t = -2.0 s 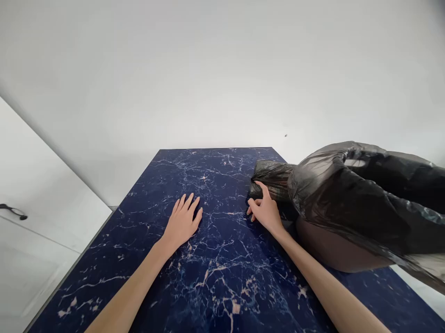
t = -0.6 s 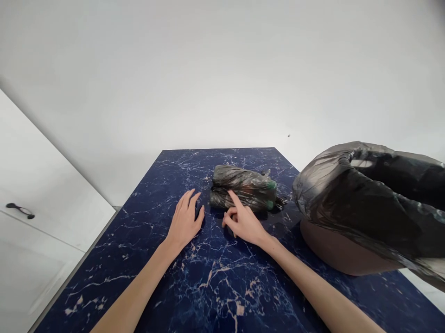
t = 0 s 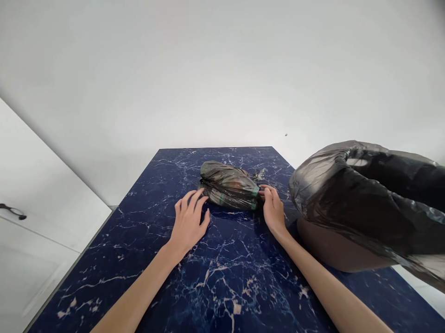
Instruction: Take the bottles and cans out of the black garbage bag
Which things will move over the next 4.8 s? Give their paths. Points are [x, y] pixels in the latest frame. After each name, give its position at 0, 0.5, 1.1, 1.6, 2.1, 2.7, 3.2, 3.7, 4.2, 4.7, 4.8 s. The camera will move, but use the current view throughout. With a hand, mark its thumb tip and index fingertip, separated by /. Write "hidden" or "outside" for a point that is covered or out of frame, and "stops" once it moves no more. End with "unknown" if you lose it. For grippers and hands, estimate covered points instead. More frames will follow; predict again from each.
black garbage bag: [230, 186] [226, 189] [219, 181] [219, 184] [220, 184] [219, 186] [220, 186] [222, 196] [221, 196] [223, 199] [224, 199]
left hand: [207, 209]/[210, 199] [212, 215]/[220, 204] [215, 215]/[227, 205] [212, 211]/[218, 207] [210, 208]/[214, 206] [197, 202]/[198, 201] [217, 216]/[215, 205] [205, 210]/[200, 197] [188, 206]/[184, 196] [195, 209]/[191, 201] [184, 213]/[180, 203]
right hand: [267, 189]/[259, 188] [248, 199]/[247, 194] [237, 209]/[232, 198] [233, 211]/[226, 201] [238, 205]/[237, 206] [249, 199]/[251, 200] [240, 208]/[237, 210] [236, 216]/[237, 225] [259, 193]/[258, 205] [255, 196]/[256, 221] [266, 191]/[260, 217]

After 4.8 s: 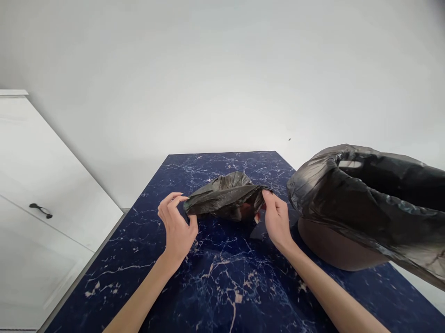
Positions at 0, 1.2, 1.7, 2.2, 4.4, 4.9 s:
black garbage bag: [226, 197] [239, 218] [252, 221] [248, 237] [228, 244] [225, 241]
left hand: [191, 209]/[189, 200] [207, 192]/[206, 208] [270, 291]/[269, 279] [219, 276]/[248, 254] [203, 259]/[203, 242] [193, 246]/[186, 243]
right hand: [263, 189]/[259, 213] [268, 232]/[261, 226] [285, 268]/[274, 270] outside/[232, 321] unknown

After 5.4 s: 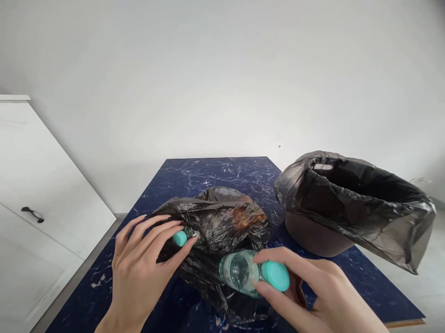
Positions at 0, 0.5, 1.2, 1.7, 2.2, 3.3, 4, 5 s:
black garbage bag: [216, 240] [212, 248] [217, 259] [217, 259] [217, 259] [217, 246] [219, 241] [220, 250]
clear water bottle with teal cap: [248, 273] [245, 253] [219, 255] [131, 193] [135, 193] [138, 195] stops
clear water bottle with teal cap: [200, 231] [200, 231] [200, 231] [200, 231] [200, 231] hidden [203, 222] hidden
left hand: [188, 238]/[184, 229] [191, 252]/[185, 240] [219, 295]/[201, 235] [155, 195]/[135, 186] [157, 199]/[137, 196] [168, 253]/[173, 239] [180, 227]/[178, 222] unknown
right hand: [254, 280]/[254, 271] [236, 236]/[240, 236] [225, 241]/[224, 228] [228, 214]/[224, 198] [227, 222]/[224, 205] [218, 243]/[210, 223] [230, 227]/[223, 209] [243, 215]/[234, 204]

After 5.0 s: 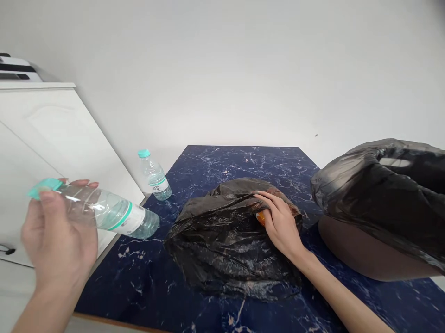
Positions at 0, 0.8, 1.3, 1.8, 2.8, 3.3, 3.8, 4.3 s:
orange soda can: [262, 217] [262, 217] [262, 217] [271, 214] [123, 225] [128, 224] stops
orange soda can: hidden hidden hidden hidden hidden hidden [273, 212] [259, 210]
right hand: [264, 208]/[254, 195] [263, 209]/[253, 195] [271, 205]/[257, 190] [282, 198]/[272, 182] [291, 197]/[282, 187] [291, 196]/[282, 186] [294, 192]/[283, 191] unknown

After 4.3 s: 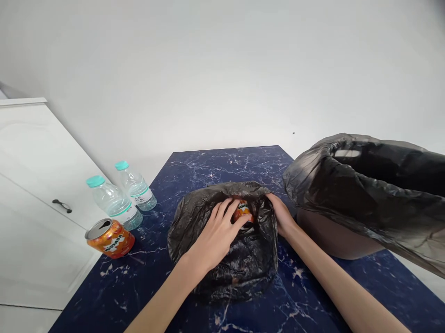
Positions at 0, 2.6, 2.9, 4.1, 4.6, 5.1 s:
black garbage bag: hidden hidden [232, 245] [215, 263] [225, 262] [234, 260]
orange soda can: [242, 212] [127, 213] stops
left hand: [219, 231]/[249, 217] [179, 227]/[181, 211] [178, 222]/[175, 207] [143, 243]/[139, 245] unknown

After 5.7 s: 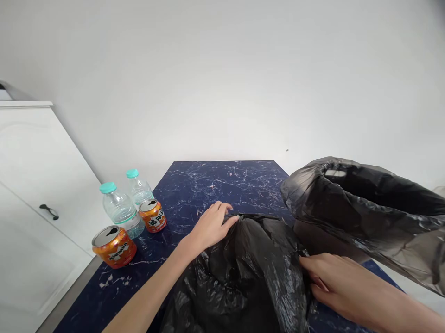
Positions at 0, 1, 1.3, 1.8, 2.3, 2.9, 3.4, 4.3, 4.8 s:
black garbage bag: [240, 277] [222, 247] [220, 244] [250, 268] [233, 250] [239, 262] [227, 265] [223, 257] [224, 254]
right hand: [320, 282]/[316, 291] [250, 312]/[234, 270] [243, 286]/[236, 272] [332, 200]/[314, 171] unknown

